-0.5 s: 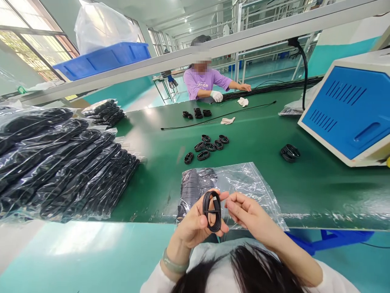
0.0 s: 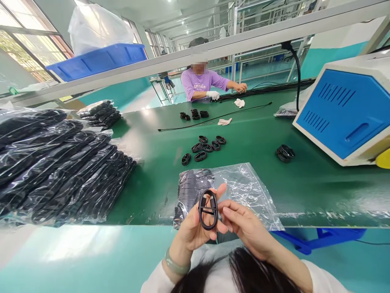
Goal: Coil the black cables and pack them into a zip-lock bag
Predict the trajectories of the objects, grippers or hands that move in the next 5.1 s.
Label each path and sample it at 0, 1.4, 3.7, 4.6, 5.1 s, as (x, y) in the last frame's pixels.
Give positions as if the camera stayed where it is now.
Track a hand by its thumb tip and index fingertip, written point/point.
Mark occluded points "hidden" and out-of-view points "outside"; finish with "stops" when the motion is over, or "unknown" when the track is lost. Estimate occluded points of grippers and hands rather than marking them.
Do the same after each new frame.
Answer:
clear zip-lock bag of cables: (227, 189) (227, 189) hidden (213, 193) (213, 196)
coiled black cable: (208, 210) (211, 218) hidden hidden hidden
left hand: (197, 211)/(215, 188) (196, 216)/(217, 197) (219, 155)/(218, 154) (198, 159)/(196, 174) (198, 163)/(197, 174)
right hand: (224, 207)/(216, 210) (220, 217)/(219, 224) unknown

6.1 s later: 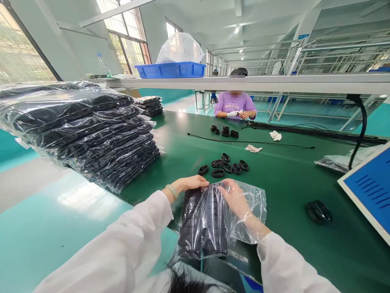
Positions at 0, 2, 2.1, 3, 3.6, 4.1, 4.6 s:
clear zip-lock bag of cables: (219, 218) (223, 209) (221, 210) (222, 215) (224, 225) (229, 224) (232, 218)
left hand: (215, 184)/(205, 189) (200, 175)/(193, 174) (197, 183)/(189, 184) (195, 192)/(186, 189) (195, 195)/(186, 191) (199, 195)/(191, 189) (198, 194)/(192, 189)

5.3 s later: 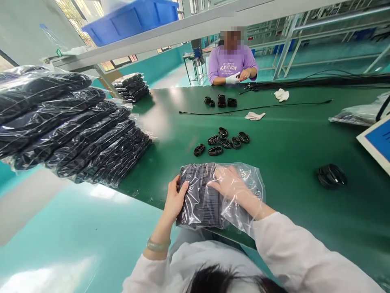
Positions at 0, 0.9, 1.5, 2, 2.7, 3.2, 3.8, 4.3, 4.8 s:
clear zip-lock bag of cables: (218, 197) (217, 197) (210, 195) stops
coiled black cable: (199, 150) (199, 150) (199, 149) (208, 165) (223, 207) (218, 212) (219, 214) (229, 211) (225, 209)
left hand: (186, 182)/(179, 175) (222, 210)/(227, 194) (196, 161)/(196, 150) (208, 158)/(210, 149) (225, 229)/(228, 195) (215, 224)/(224, 196) (215, 230)/(228, 190) (224, 225)/(228, 190) (233, 231)/(236, 199)
right hand: (208, 182)/(215, 179) (246, 206)/(235, 189) (232, 174)/(235, 156) (245, 227)/(233, 202) (227, 217)/(225, 219) (229, 214)/(231, 229) (228, 209)/(221, 205) (235, 201)/(225, 202) (221, 214)/(222, 198)

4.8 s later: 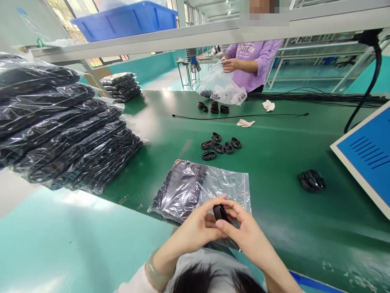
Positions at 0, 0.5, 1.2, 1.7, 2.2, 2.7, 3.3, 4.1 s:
coiled black cable: (221, 215) (218, 201) hidden hidden hidden (223, 204) stops
coiled black cable: (208, 155) (208, 155) (226, 189) (226, 193) (220, 192) (220, 193) (209, 192) (219, 199)
left hand: (229, 237)/(231, 204) (206, 165)/(206, 153) (234, 201)/(231, 175) (237, 207)/(231, 180) (231, 202)/(227, 184) (232, 204)/(227, 185) (211, 186)/(217, 176) (226, 218)/(227, 188)
right hand: (217, 220)/(217, 203) (222, 210)/(212, 195) (230, 189)/(227, 191) (229, 194)/(227, 198) (232, 194)/(230, 197) (234, 201)/(230, 204) (237, 189)/(234, 188) (229, 154)/(227, 155)

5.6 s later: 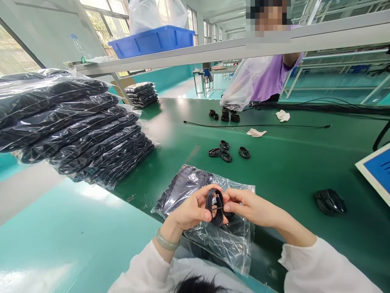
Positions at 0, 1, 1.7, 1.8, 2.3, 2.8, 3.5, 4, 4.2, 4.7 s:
coiled black cable: (214, 207) (218, 211) (224, 206) (224, 208) stops
coiled black cable: (225, 155) (225, 155) (224, 156) (223, 157) (211, 189) (219, 206) (212, 206) (211, 204) (208, 203) (223, 203)
left hand: (210, 218)/(220, 192) (216, 226)/(223, 195) (230, 222)/(224, 199) (232, 228)/(225, 197) (212, 193)/(215, 172) (223, 229)/(225, 190) (206, 218)/(217, 191) (202, 207)/(218, 188) (198, 206)/(213, 185) (228, 218)/(229, 196)
right hand: (222, 205)/(228, 210) (231, 208)/(230, 209) (229, 162)/(229, 161) (226, 160)/(226, 159) (216, 205)/(218, 208) (221, 208)/(223, 220) (221, 204)/(227, 208) (221, 204)/(226, 210) (222, 195)/(224, 199) (241, 181)/(241, 187)

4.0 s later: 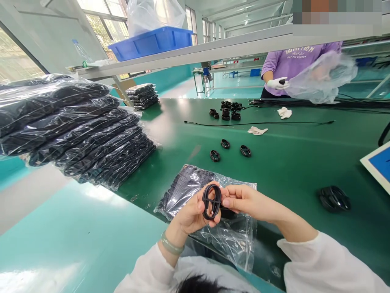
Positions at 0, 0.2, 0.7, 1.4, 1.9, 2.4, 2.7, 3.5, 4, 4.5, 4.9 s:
coiled black cable: (211, 202) (209, 201) (224, 201) (224, 206) (224, 206) (224, 206) (224, 206) (224, 206) (224, 206) hidden hidden
coiled black cable: (215, 155) (215, 155) (215, 155) (211, 159) (207, 194) (210, 200) (204, 196) (210, 191) (217, 195) (220, 201) (222, 199)
left hand: (203, 205)/(218, 186) (198, 204)/(213, 183) (229, 216)/(230, 194) (208, 188)/(208, 176) (210, 202)/(210, 172) (216, 208)/(218, 182) (208, 206)/(211, 180) (220, 206)/(211, 173) (227, 209)/(203, 166) (221, 217)/(214, 181) (221, 210)/(218, 184)
right hand: (221, 202)/(227, 207) (222, 193)/(225, 197) (241, 179)/(242, 185) (216, 163)/(215, 164) (219, 195)/(215, 191) (222, 200)/(222, 205) (224, 200)/(221, 197) (224, 189)/(219, 187) (222, 200)/(208, 179) (219, 211)/(217, 195) (227, 207)/(222, 194)

